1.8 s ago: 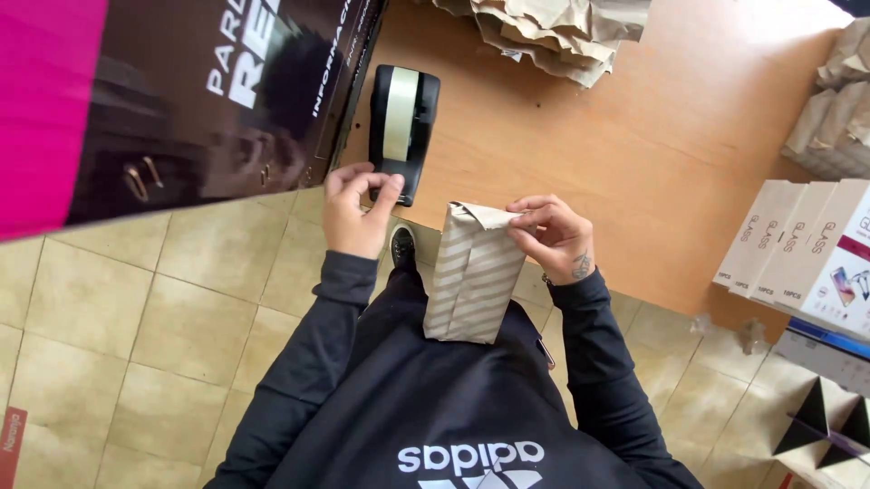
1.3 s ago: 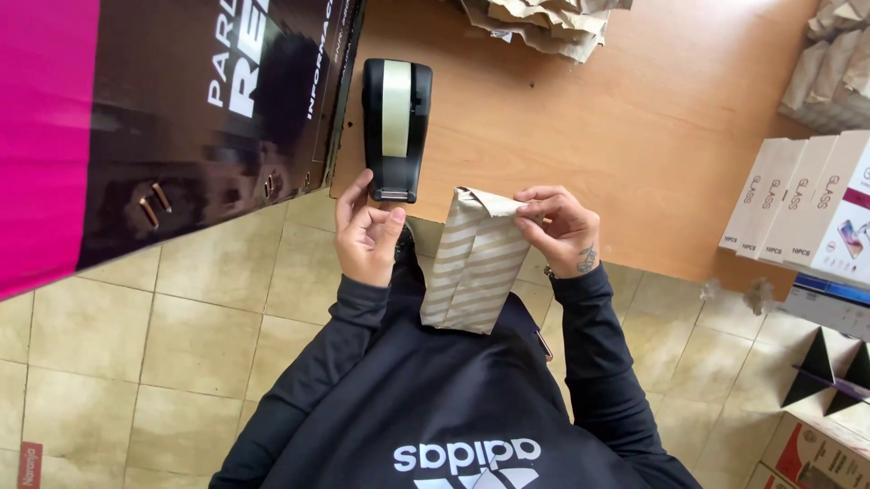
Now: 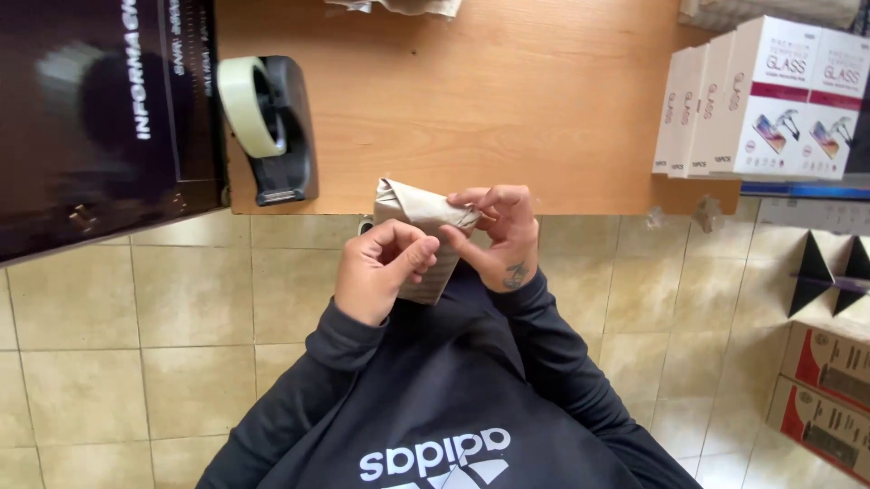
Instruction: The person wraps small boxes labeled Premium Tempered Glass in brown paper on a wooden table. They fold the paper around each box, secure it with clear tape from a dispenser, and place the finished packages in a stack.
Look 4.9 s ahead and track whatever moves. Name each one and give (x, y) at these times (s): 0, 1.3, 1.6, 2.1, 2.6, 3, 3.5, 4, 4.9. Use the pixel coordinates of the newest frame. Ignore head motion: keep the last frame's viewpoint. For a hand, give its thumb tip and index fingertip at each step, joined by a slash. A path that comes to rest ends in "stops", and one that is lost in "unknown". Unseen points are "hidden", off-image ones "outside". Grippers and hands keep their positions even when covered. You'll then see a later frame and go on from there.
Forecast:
small package wrapped in striped brown paper: (421, 234) (460, 256) (463, 255) (633, 124) outside outside outside stops
left hand: (435, 241)/(429, 247) (489, 239)/(494, 228) (481, 233)/(484, 208) (596, 205)/(559, 164) outside outside outside outside outside
right hand: (443, 230)/(486, 209) (490, 241)/(535, 214) (499, 235)/(544, 204) (614, 259)/(611, 278) outside outside outside outside outside

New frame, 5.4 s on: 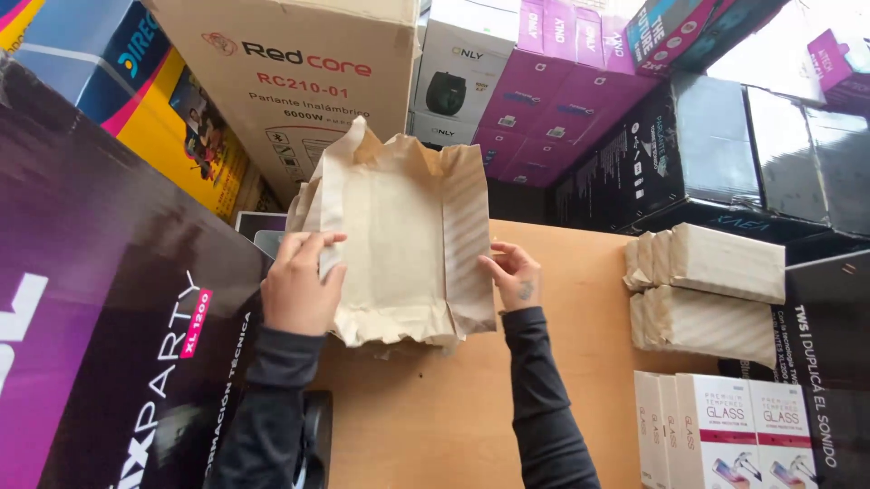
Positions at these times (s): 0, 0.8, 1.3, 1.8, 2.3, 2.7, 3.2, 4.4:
striped brown wrapping paper sheet: (401, 242) (494, 437) (536, 434) (536, 434) (536, 434) (536, 434) (492, 433) (518, 417)
white Premium Tempered Glass box: (726, 436) (726, 436) (726, 436) (716, 435) (734, 447) (700, 468) (509, 438) (510, 420)
left hand: (341, 267)/(341, 241) (444, 461)/(443, 430) (562, 455)/(547, 448) (709, 451)/(657, 408) (708, 461)/(672, 427) outside/(629, 447) (443, 454)/(423, 434) (496, 439)/(505, 425)
right hand: (478, 258)/(490, 245) (576, 464)/(583, 457) (650, 479)/(660, 480) outside outside outside (533, 473)/(537, 451) (526, 458)/(533, 444)

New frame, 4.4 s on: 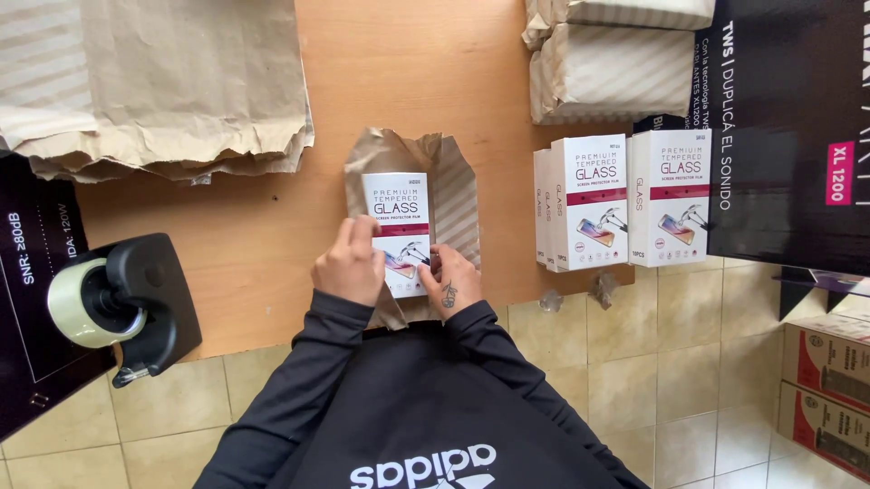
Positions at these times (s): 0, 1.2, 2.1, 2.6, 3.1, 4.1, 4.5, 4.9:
striped brown wrapping paper sheet: (412, 228) (412, 229) (407, 226) (407, 221) (407, 221) (389, 263) (371, 263) (370, 249)
white Premium Tempered Glass box: (398, 232) (420, 232) (425, 197) (426, 187) hidden hidden hidden hidden
left hand: (371, 252)/(374, 235) (402, 236)/(410, 203) (417, 232)/(416, 198) (460, 218)/(412, 216) (411, 148)/(401, 156) (313, 277)/(312, 294) (264, 306)/(248, 298) (112, 370)/(97, 369)
right hand: (419, 266)/(428, 252) (421, 265)/(430, 247) (422, 267)/(422, 260) (397, 294)/(417, 261) (394, 293)/(419, 256) (444, 290)/(431, 262) (423, 294)/(411, 262) (403, 293)/(389, 263)

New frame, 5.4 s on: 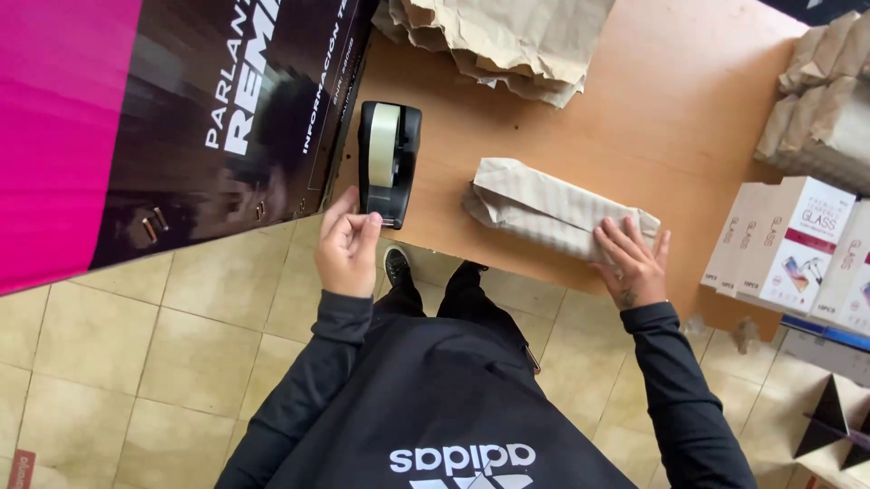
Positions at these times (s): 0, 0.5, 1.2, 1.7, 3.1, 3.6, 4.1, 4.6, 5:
striped brown wrapping paper sheet: (560, 213) (560, 215) (556, 217) (571, 216) (585, 214) (568, 214) (563, 218) (612, 222) (576, 259)
piece of clear tape: hidden (373, 231) (570, 255) (576, 225) hidden hidden hidden hidden hidden
left hand: (374, 215)/(377, 227) (386, 231)/(378, 236) (577, 268)/(574, 221) (582, 233)/(559, 210) (612, 280)/(624, 217) (634, 267)/(658, 236) (629, 241)/(645, 209) (644, 201)/(632, 134) (573, 168)/(572, 167)
right hand: (588, 262)/(593, 228) (587, 263)/(592, 230) (589, 261)/(597, 231) (596, 259)/(604, 232) (672, 252)/(682, 236) (627, 232)/(640, 216) (612, 239)/(601, 240) (637, 206)/(663, 195) (648, 194)/(645, 181)

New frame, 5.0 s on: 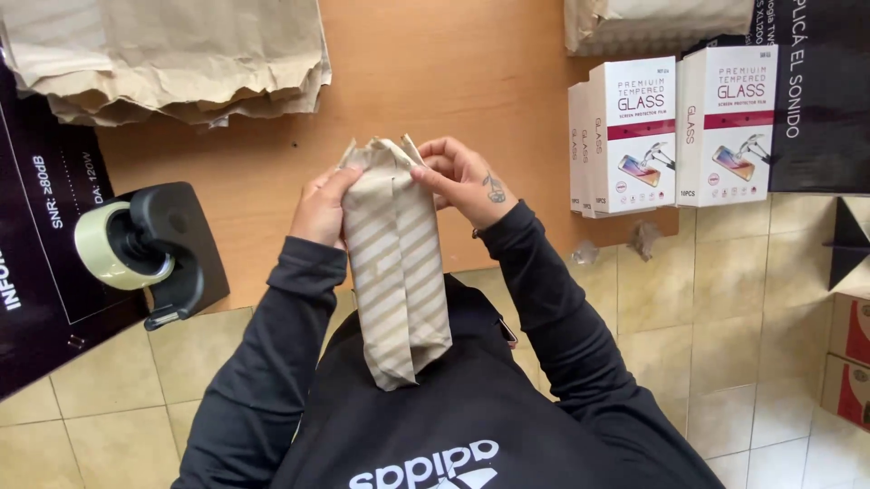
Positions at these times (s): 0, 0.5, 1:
striped brown wrapping paper sheet: (394, 258) (395, 280) (393, 290)
left hand: (360, 163)/(363, 160) (371, 195)/(368, 194) (354, 202)/(356, 184)
right hand: (411, 171)/(416, 153) (383, 186)/(393, 183) (402, 199)/(406, 191)

